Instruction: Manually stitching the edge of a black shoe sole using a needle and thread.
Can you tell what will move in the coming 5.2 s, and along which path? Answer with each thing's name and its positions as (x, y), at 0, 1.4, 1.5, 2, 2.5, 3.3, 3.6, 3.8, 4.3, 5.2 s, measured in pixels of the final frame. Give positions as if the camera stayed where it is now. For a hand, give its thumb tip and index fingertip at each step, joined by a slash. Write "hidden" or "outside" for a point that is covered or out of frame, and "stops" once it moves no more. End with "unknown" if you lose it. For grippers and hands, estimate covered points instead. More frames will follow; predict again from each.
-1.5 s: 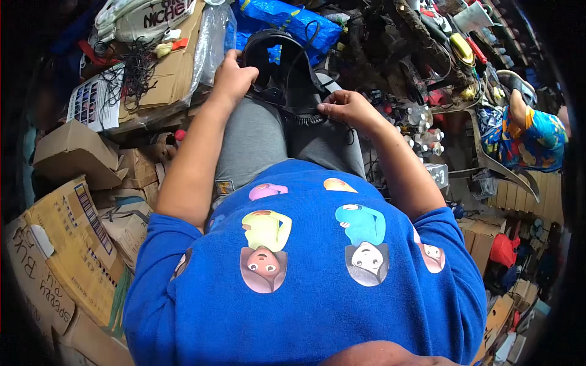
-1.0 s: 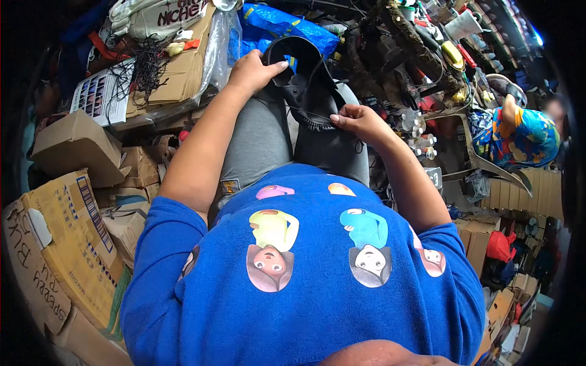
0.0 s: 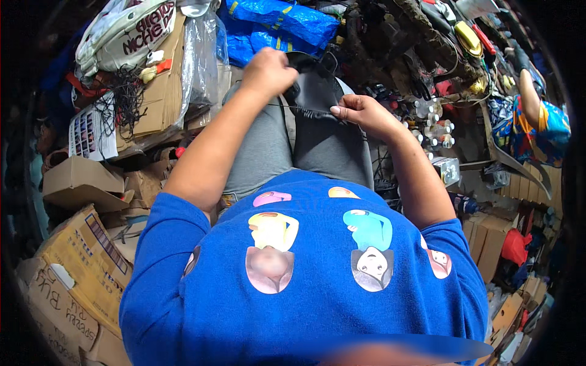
black leather shoe: (313, 88) (309, 95) (309, 94) (313, 97) (312, 114) (308, 112) stops
black thread: (309, 111) (323, 125) (326, 124) (339, 127) (345, 129) (338, 128) stops
left hand: (288, 71)/(284, 66) (313, 142)/(315, 125) (319, 142)/(318, 126) (330, 139)/(322, 129) (325, 104)/(329, 97) (322, 109)/(332, 109) stops
right hand: (330, 112)/(342, 120) (328, 122)/(333, 115) (327, 113)/(335, 111) (350, 132)/(364, 139) (357, 128)/(350, 119) (347, 128)/(342, 120) (348, 129)/(340, 117) (345, 134)/(340, 124) (346, 131)/(339, 121) (346, 129)/(340, 122)

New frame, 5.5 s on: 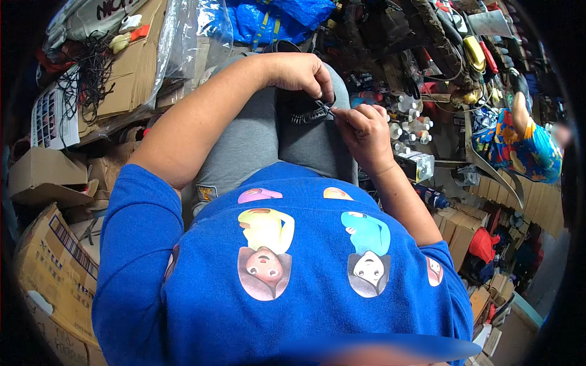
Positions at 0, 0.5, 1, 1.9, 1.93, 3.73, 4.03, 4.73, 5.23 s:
black leather shoe: (301, 98) (300, 99) (304, 104) (305, 103) (305, 103) (305, 87) stops
black thread: (331, 119) (330, 119) (334, 113) (341, 121) (341, 121) (277, 90) (271, 94) (266, 106) (319, 112)
metal sewing needle: (327, 109) (326, 109) (327, 103) (330, 107) (330, 107) hidden hidden hidden (302, 115)
right hand: (342, 122)/(336, 113) (341, 122)/(335, 114) (339, 110)/(332, 105) (343, 119)/(335, 111) (343, 119)/(335, 110) (341, 130)/(332, 116) (342, 130)/(333, 114) (343, 131)/(332, 117) (343, 136)/(332, 119)

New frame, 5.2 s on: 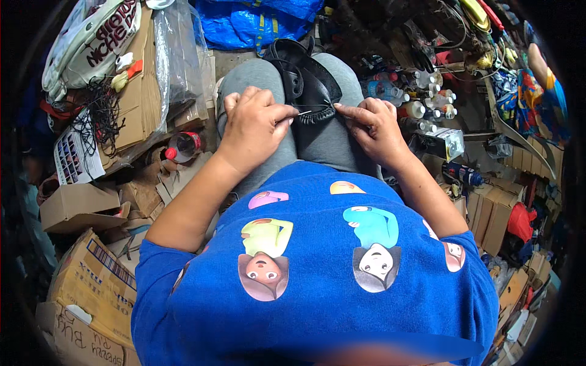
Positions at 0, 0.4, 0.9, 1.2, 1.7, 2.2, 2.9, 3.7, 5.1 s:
black thread: (322, 106) (342, 115) (341, 114) (342, 115) (335, 103) (327, 105) (350, 114) (320, 105) (314, 100)
metal sewing needle: (305, 113) (321, 102) (323, 102) (327, 103) (322, 96) hidden hidden hidden hidden
left hand: (285, 122)/(292, 114) (297, 103)/(311, 98) (301, 105)/(314, 101) (310, 100)/(320, 99) (306, 103)/(311, 91) (316, 106)/(315, 100) (311, 106)/(315, 102) (276, 107)/(282, 103) (82, 91)/(80, 75)
right hand: (354, 126)/(339, 110) (362, 112)/(339, 106) (353, 112)/(337, 105) (346, 110)/(333, 102) (342, 108)/(333, 94) (333, 105)/(331, 100) (373, 122)/(374, 118) (355, 107)/(352, 105) (444, 158)/(442, 148)

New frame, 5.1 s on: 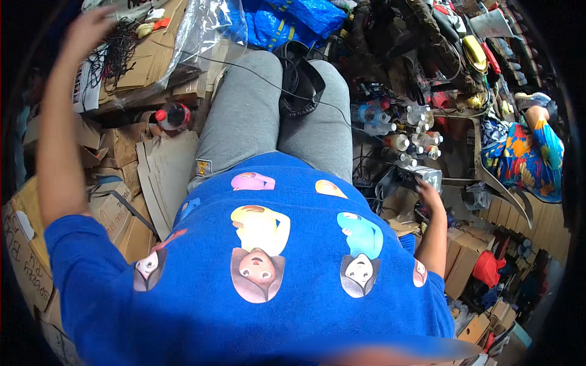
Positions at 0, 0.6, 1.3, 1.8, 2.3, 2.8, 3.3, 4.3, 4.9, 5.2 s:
black leather shoe: (299, 81) (298, 97) (297, 98) (298, 99) (296, 101) (304, 86) (296, 82) (296, 82) (305, 95) (304, 95)
black thread: (302, 97) (330, 108) (321, 114) (319, 115) (321, 109) (319, 103) (335, 110) (330, 105) (329, 110) (340, 105)
left hand: (109, 24)/(113, 10) (309, 101)/(311, 96) (303, 104)/(319, 105) (300, 105)/(319, 107) (304, 102)/(316, 99) (302, 92)/(307, 77) (258, 31)/(269, 27) (231, 19)/(238, 6) (323, 97)/(321, 89) (324, 95)/(320, 87)
right hand: (416, 189)/(416, 180) (332, 105)/(332, 99) (330, 119)/(325, 109) (333, 117)/(322, 112) (332, 110)/(321, 108) (331, 110)/(333, 111) (417, 155)/(408, 143) (406, 124)/(405, 114) (336, 116)/(345, 117) (364, 118)/(378, 125)

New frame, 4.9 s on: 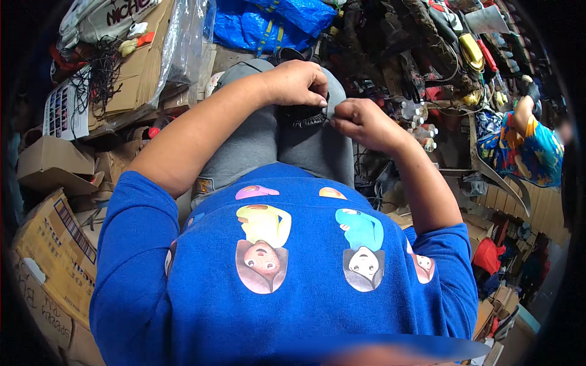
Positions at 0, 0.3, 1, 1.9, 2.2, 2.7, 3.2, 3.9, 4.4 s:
black leather shoe: (304, 106) (303, 106) (304, 103) (307, 104) (304, 105) (311, 89) stops
black thread: (328, 119) (339, 115) (333, 115) (336, 114) (333, 113) (313, 111) (316, 106) (331, 117) (328, 115)
metal sewing needle: hidden hidden (331, 109) (331, 110) (327, 108) (318, 108) (308, 108) (318, 110) (321, 109)
left hand: (322, 106)/(319, 97) (322, 104)/(318, 95) (321, 101)/(326, 100) (317, 109)/(328, 105) (315, 108)/(324, 103) (290, 107)/(294, 102) (287, 109)/(299, 103) (295, 109)/(307, 106) (305, 107)/(310, 103)
right hand: (336, 125)/(345, 125) (364, 128)/(378, 134) (351, 122)/(340, 111) (353, 117)/(338, 109) (341, 113)/(332, 108) (336, 126)/(330, 114) (338, 136)/(328, 117) (346, 122)/(333, 114) (342, 122)/(329, 111)

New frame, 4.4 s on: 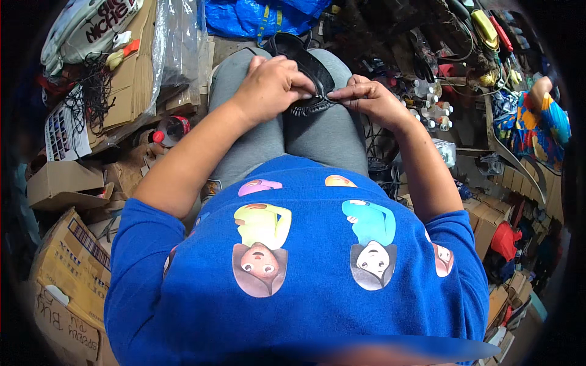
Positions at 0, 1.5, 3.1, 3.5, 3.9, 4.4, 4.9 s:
black leather shoe: (309, 75) (310, 70) (299, 69) (299, 69) (304, 85) (300, 89) (301, 90)
black thread: (330, 102) (350, 107) (306, 96) (307, 78) (336, 98) (329, 103) (325, 108)
left hand: (303, 95)/(309, 90) (309, 97)/(311, 92) (207, 100)/(202, 96) unknown
right hand: (345, 107)/(330, 96) (370, 121)/(371, 125) (388, 118)/(383, 118) (447, 182)/(449, 183) (354, 100)/(351, 89) (332, 106)/(328, 97) (331, 113)/(327, 104)

